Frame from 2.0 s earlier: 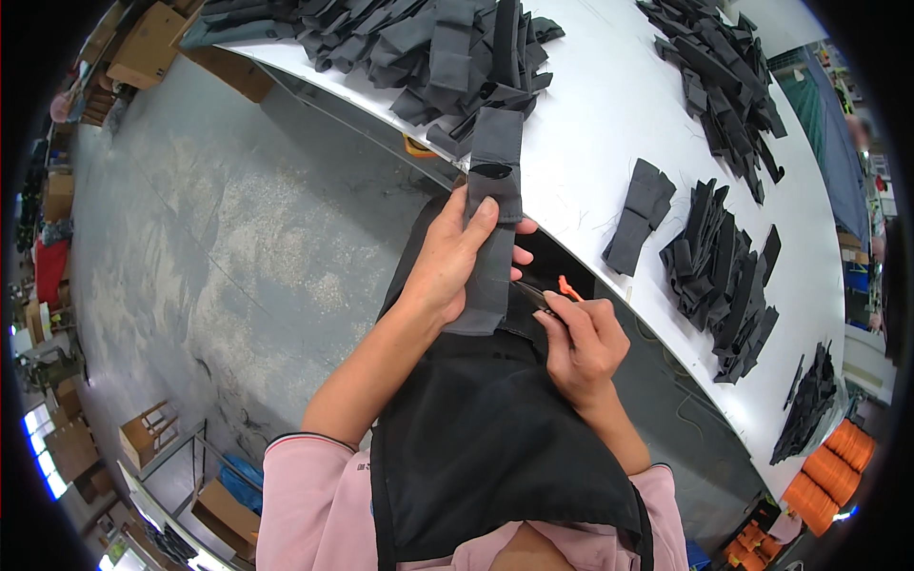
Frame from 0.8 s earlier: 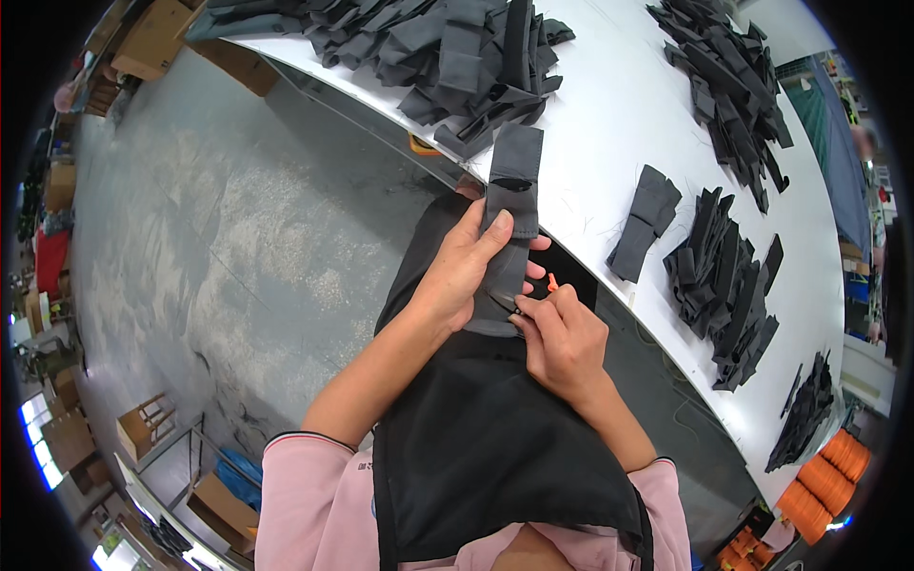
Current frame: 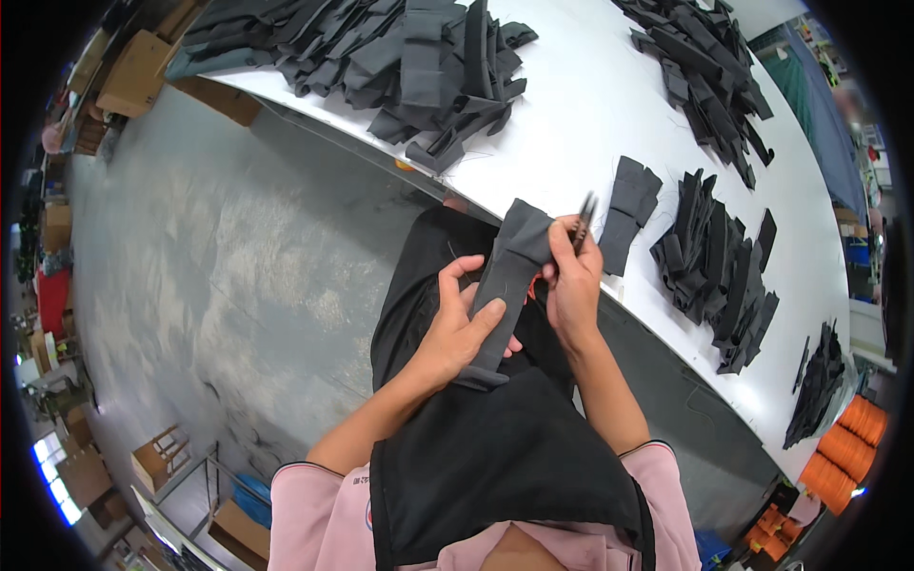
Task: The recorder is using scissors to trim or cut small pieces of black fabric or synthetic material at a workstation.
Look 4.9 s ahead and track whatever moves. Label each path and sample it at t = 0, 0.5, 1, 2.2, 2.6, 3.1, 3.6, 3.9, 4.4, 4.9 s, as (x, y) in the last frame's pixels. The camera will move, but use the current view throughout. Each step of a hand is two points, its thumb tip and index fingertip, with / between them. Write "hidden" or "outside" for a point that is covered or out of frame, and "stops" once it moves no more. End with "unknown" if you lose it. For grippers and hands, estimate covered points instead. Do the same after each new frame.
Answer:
thread snips with orange tie: (583, 228) (529, 234) (557, 273) (557, 313) (540, 316) (529, 309) (520, 347) (559, 294) (548, 292) (533, 297)
dark gray looped fabric strap: (504, 290) (498, 315) (476, 321) (488, 314) (492, 315) (493, 316) (492, 290) (491, 266) stops
left hand: (505, 299)/(482, 261) (514, 338)/(482, 310) (495, 329)/(477, 293) (503, 333)/(489, 298) (507, 336)/(486, 305) (509, 339)/(494, 302) (492, 242)/(491, 239) (490, 264)/(475, 240) (499, 287)/(481, 291) (506, 293)/(489, 297)
right hand: (555, 224)/(550, 230) (510, 237)/(505, 247) (530, 273)/(540, 251) (553, 321)/(559, 300) (537, 325)/(541, 300) (533, 317)/(540, 300) (519, 342)/(511, 316) (526, 286)/(541, 289) (537, 304)/(556, 279) (533, 306)/(546, 284)

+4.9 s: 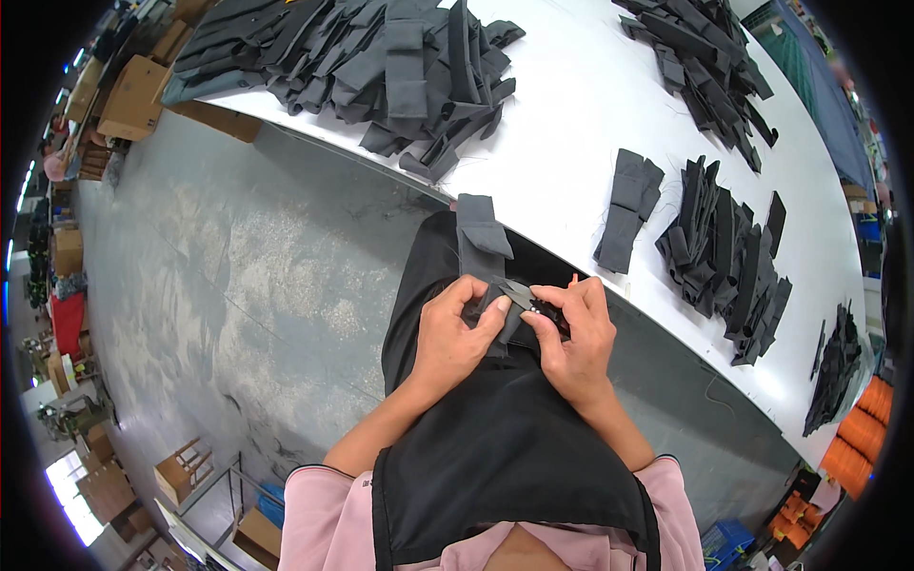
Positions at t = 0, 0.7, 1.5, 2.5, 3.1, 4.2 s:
thread snips with orange tie: (530, 303) (526, 308) (537, 313) (548, 317) (566, 331) (547, 331)
dark gray looped fabric strap: (484, 268) (482, 265) (480, 251) (494, 287) (492, 285) (509, 304)
left hand: (503, 300)/(487, 304) (506, 307)/(486, 307) (501, 302)/(497, 300) (512, 321)/(504, 323) (497, 303)/(498, 309) (507, 292)/(509, 313)
right hand: (530, 311)/(542, 289) (528, 318)/(540, 296) (540, 329)/(550, 313) (545, 325)/(556, 307) (560, 340)/(573, 321) (529, 340)/(543, 293)

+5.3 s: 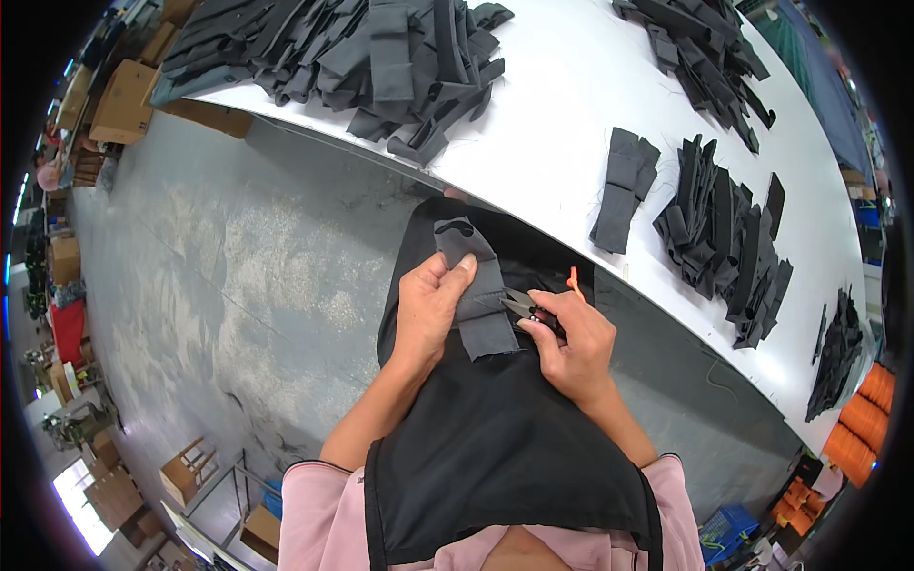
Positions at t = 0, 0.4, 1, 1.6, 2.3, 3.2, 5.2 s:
thread snips with orange tie: (530, 310) (533, 309) (520, 315) (516, 316) (549, 316) (542, 299) hidden
dark gray looped fabric strap: (478, 288) (482, 292) (487, 291) (489, 293) (488, 291) (479, 291) (481, 35)
pile of dark gray fabric straps: (390, 64) (390, 64) (390, 64) (390, 64) (390, 64) (390, 64) (387, 45)
left hand: (470, 256)/(480, 263) (475, 258)/(484, 268) (484, 265)/(485, 279) (486, 266)/(478, 290) (487, 263)/(484, 283) (472, 261)/(487, 259) (535, 126)/(532, 99)
right hand: (531, 318)/(539, 296) (528, 316)/(537, 297) (528, 323)/(536, 306) (514, 328)/(528, 309) (527, 327)/(542, 311) (516, 301)/(527, 282) (594, 211)/(632, 189)

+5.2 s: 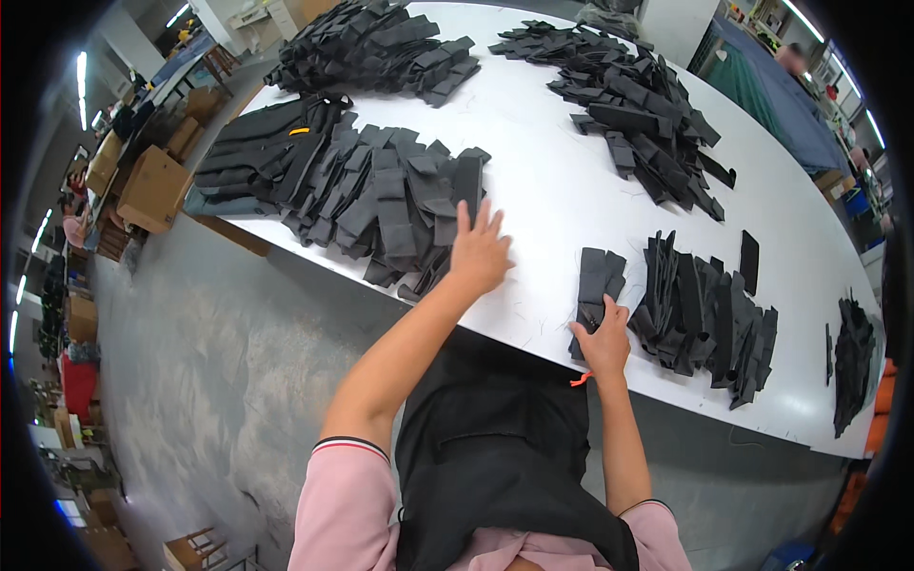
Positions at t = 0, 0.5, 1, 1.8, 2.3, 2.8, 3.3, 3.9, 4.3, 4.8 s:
thread snips with orange tie: hidden (588, 312) (600, 308) (554, 356) (568, 352) (549, 353) (534, 389) (510, 394) (517, 400) (509, 410)
dark fabric strap with black band: (596, 297) (589, 280) (595, 287) (534, 365) (527, 370) (515, 374) (485, 412) (486, 418) (480, 421) (477, 429)
left hand: (517, 261)/(513, 237) (438, 260)/(445, 248) (566, 333)/(560, 311) (521, 350)/(503, 315) (538, 391)/(517, 326) (500, 377)/(504, 358) (478, 359)/(493, 388) (483, 362)/(497, 395) (481, 365)/(498, 395) (484, 373)/(496, 404)
right hand: (576, 325)/(608, 298) (587, 321)/(606, 296) (590, 323)/(614, 289) (534, 353)/(533, 347) (536, 368)/(543, 346) (544, 365)/(534, 339) (521, 400)/(532, 374) (528, 407)/(519, 390) (529, 407)/(527, 391) (532, 420)/(527, 417)

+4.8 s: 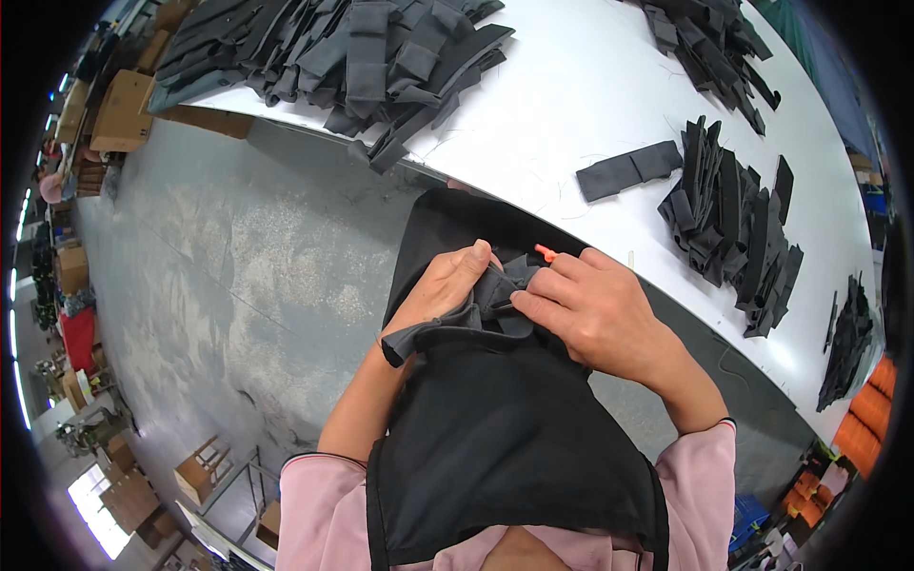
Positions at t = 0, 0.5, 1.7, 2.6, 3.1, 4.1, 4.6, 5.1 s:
thread snips with orange tie: (517, 291) (511, 306) (524, 295) (504, 328) (505, 326) (522, 287) (510, 280) (531, 273)
dark fabric strap with black band: (474, 317) (467, 318) (467, 322) (466, 334) (468, 330) (470, 240) (470, 229) (468, 237)
left hand: (485, 238)/(498, 281) (481, 245)/(489, 289) (479, 249)/(492, 293) (492, 265)/(495, 306) (493, 264)/(498, 301) (485, 273)/(463, 227) (484, 269)/(458, 229) (480, 260)/(461, 226)
right hand: (548, 308)/(541, 302) (533, 314)/(514, 298) (538, 309)/(530, 285) (540, 327)/(514, 319) (533, 329)/(517, 314) (537, 303)/(535, 268) (523, 299)/(519, 270) (532, 284)/(531, 258)

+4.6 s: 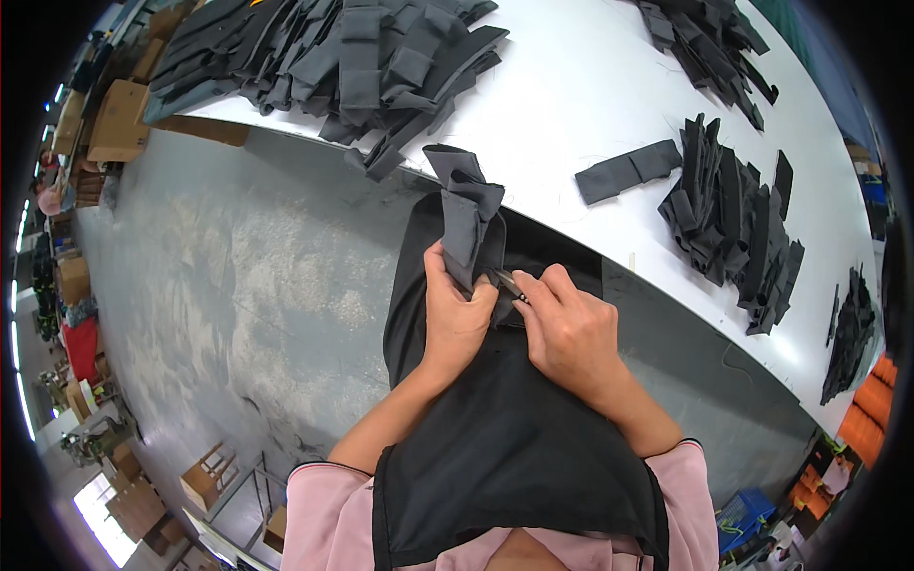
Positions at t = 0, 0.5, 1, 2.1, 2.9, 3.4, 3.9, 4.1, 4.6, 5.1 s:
thread snips with orange tie: (513, 287) (534, 280) (508, 289) (491, 283) (489, 300) (477, 313) (524, 280) (521, 275) (519, 281) (522, 284)
dark fabric strap with black band: (471, 236) (470, 244) (450, 226) (448, 234) (441, 233) (439, 233) (446, 230) (448, 228) (457, 236) (466, 239)
left hand: (486, 276)/(459, 236) (482, 267)/(462, 233) (438, 237)/(478, 226) (432, 247)/(474, 226) (418, 230)/(451, 210) (418, 233)/(451, 212) (423, 237)/(456, 219) (427, 235)/(459, 220) (434, 238)/(465, 233) (441, 239)/(469, 234)
right hand: (525, 306)/(521, 277) (534, 291)/(533, 266) (502, 302)/(508, 278) (496, 293)/(502, 270) (498, 307)/(499, 288) (492, 322)/(489, 303) (525, 288)/(530, 267) (523, 283)/(527, 262) (523, 290)/(524, 268) (533, 295)/(535, 276)

